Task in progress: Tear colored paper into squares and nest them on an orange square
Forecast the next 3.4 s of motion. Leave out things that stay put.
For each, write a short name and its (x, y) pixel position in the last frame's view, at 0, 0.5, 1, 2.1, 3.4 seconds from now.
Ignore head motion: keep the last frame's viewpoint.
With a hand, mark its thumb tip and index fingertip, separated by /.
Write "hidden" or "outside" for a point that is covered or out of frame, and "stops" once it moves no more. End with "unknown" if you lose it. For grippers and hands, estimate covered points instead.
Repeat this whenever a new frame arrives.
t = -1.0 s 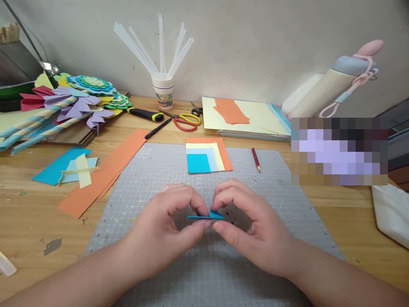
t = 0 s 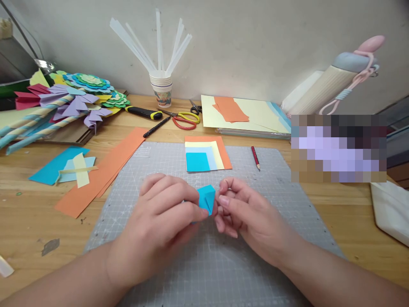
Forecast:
small blue folded paper: (206, 200) (212, 201) (199, 211) (195, 213) (195, 212)
left hand: (194, 208)/(202, 219) (204, 215)/(214, 211) (186, 215)/(196, 224) (189, 216)/(190, 219) (186, 215)/(183, 219)
right hand: (217, 198)/(222, 198) (218, 203)/(230, 193) (218, 213)/(204, 217) (214, 229)/(203, 235) (215, 235)/(199, 234)

